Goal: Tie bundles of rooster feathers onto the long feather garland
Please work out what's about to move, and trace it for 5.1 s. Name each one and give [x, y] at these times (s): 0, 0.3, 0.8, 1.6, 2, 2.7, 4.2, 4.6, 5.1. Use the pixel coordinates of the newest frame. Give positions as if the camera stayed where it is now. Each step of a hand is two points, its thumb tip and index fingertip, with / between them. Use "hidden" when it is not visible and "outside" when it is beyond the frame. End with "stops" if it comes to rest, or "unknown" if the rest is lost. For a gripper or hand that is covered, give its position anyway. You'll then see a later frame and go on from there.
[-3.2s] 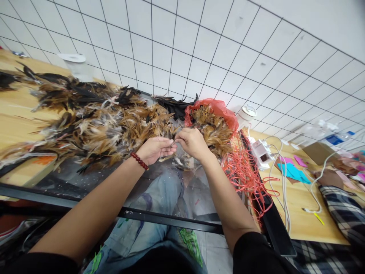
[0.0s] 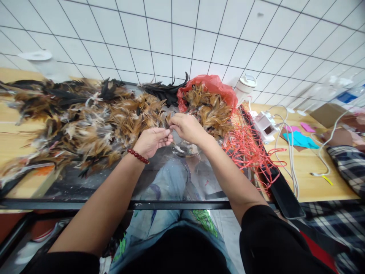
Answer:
small bunch of brown feathers: [165, 122] [161, 120] [162, 119] [159, 117] [154, 115] [163, 120] [150, 114] [151, 113] [157, 115]
brown feather with white base: [177, 148] [177, 148] [177, 148] [177, 148] [169, 130] hidden hidden hidden hidden
small dark feather: hidden [180, 123] [171, 125] hidden hidden hidden hidden hidden hidden
left hand: [172, 132]/[171, 134] [166, 128]/[167, 129] [169, 128]/[167, 129] [165, 125]/[165, 127] [160, 122]/[159, 125] [171, 129]/[170, 132] [157, 121]/[159, 123] [154, 121]/[156, 122] [166, 123]/[165, 128]
right hand: [173, 126]/[168, 127] [185, 119]/[179, 120] [177, 127]/[169, 124] [179, 137]/[182, 135] [175, 136]/[174, 138] [167, 121]/[170, 122] [182, 124]/[180, 117] [189, 133]/[190, 131] [178, 132]/[178, 134]

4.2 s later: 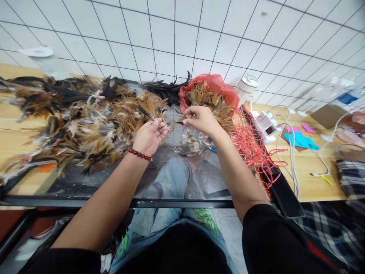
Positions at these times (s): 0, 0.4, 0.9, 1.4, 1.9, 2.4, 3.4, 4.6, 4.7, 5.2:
small bunch of brown feathers: [153, 113] [153, 112] [159, 114] [165, 117] [165, 119] [168, 120] [169, 122] stops
left hand: [159, 120]/[161, 121] [156, 120]/[158, 120] [169, 122]/[167, 127] [172, 126]/[169, 128] [172, 128]/[172, 130] [176, 129]/[174, 133] [175, 132]/[175, 134] [175, 129]/[173, 131] [175, 129]/[173, 132] [178, 133]/[175, 136]
right hand: [184, 123]/[182, 116] [190, 132]/[191, 130] [180, 131]/[181, 132] [174, 119]/[177, 125] [175, 128]/[177, 131] [181, 127]/[179, 128] [178, 130]/[171, 130] [181, 131]/[180, 130] [180, 132]/[178, 130] [177, 130]/[177, 127]

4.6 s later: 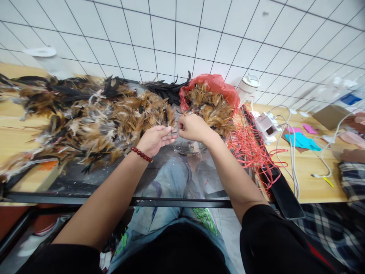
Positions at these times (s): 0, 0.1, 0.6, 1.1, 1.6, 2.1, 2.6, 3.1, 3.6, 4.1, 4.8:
small bunch of brown feathers: [169, 119] [170, 119] [171, 120] [171, 120] [168, 118] [159, 113] [172, 120] [167, 118] [168, 119] [143, 105] [152, 108]
left hand: [174, 128]/[172, 130] [175, 129]/[173, 131] [178, 132]/[175, 135] [178, 132]/[174, 135] [172, 128]/[173, 131] [166, 124]/[167, 125] [181, 133]/[177, 138] [174, 129]/[175, 131] [174, 130]/[175, 133] [148, 114]/[150, 117] [156, 120]/[158, 120]
right hand: [181, 130]/[180, 129] [179, 131]/[178, 130] [177, 129]/[176, 126] [170, 129]/[176, 130] [174, 126]/[176, 127] [179, 142]/[175, 143] [180, 130]/[176, 132] [204, 147]/[201, 147] [177, 131]/[177, 130] [181, 120]/[176, 119] [180, 128]/[175, 128]

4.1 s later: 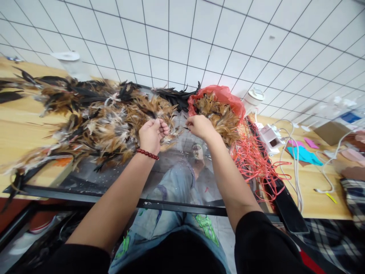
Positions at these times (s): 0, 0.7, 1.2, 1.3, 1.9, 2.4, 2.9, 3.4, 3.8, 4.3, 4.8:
small bunch of brown feathers: [158, 111] [165, 114] [175, 119] [173, 119] [167, 114] [171, 120] [176, 124] [175, 124] [181, 122] [182, 123] [158, 112]
left hand: [161, 119]/[163, 123] [168, 125]/[170, 125] [180, 132]/[181, 134] [179, 131]/[179, 133] [171, 125]/[172, 127] [178, 130]/[176, 132] [183, 134]/[181, 138] [179, 130]/[179, 132] [186, 135]/[183, 138] [186, 132]/[185, 138] [156, 116]/[159, 124]
right hand: [190, 126]/[185, 125] [189, 134]/[185, 134] [175, 125]/[183, 128] [174, 125]/[181, 128] [187, 142]/[180, 136] [184, 136]/[181, 137] [184, 130]/[180, 131] [178, 133]/[171, 114] [177, 133]/[181, 133] [177, 127]/[180, 128] [178, 139]/[175, 133]

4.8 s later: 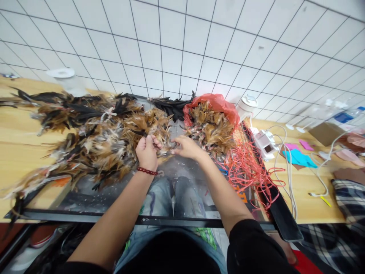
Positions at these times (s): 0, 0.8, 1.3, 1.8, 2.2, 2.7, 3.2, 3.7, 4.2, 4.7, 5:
small bunch of brown feathers: [153, 127] [155, 128] [156, 129] [158, 128] [159, 129] [158, 128] [158, 127] [162, 133] [159, 129] [158, 129] [147, 125]
small dark feather: hidden hidden hidden hidden hidden hidden [171, 146] [175, 139] hidden hidden hidden
left hand: [151, 132]/[154, 138] [158, 135]/[160, 142] [164, 137]/[165, 143] [165, 136]/[165, 142] [165, 137]/[166, 142] [163, 138]/[164, 142] [164, 138]/[165, 143] [169, 144]/[169, 149] [165, 138]/[165, 141] [164, 138]/[165, 143] [154, 133]/[156, 138]
right hand: [174, 150]/[171, 143] [177, 147]/[182, 137] [177, 148]/[183, 138] [176, 148]/[181, 140] [179, 145]/[179, 143] [172, 151]/[172, 147] [175, 146]/[175, 147] [188, 140]/[186, 140] [179, 149]/[177, 145] [170, 152]/[173, 147] [159, 170]/[160, 160]

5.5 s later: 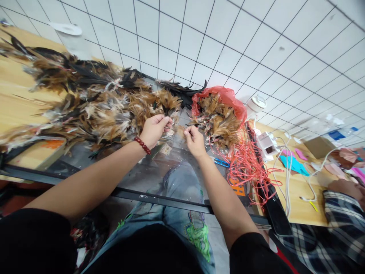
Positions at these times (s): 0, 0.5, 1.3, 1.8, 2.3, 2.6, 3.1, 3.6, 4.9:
small bunch of brown feathers: [167, 105] [170, 110] [171, 111] [180, 127] [168, 108] [176, 119] [166, 106] [175, 118] [168, 106]
pale tan feather: [180, 132] [180, 133] [168, 150] [168, 150] [168, 150] [168, 150] [168, 150] [178, 134] hidden
left hand: [171, 118]/[171, 122] [175, 124]/[176, 129] [173, 124]/[175, 129] [177, 133]/[172, 140] [173, 121]/[173, 125] [181, 129]/[176, 136] [171, 119]/[171, 123] [176, 129]/[175, 135] [171, 120]/[171, 122]
right hand: [186, 132]/[186, 135] [189, 127]/[186, 128] [182, 132]/[181, 135] [183, 131]/[182, 134] [185, 129]/[185, 131] [182, 130]/[182, 134] [169, 145]/[172, 142] [180, 132]/[180, 135] [187, 133]/[179, 128]

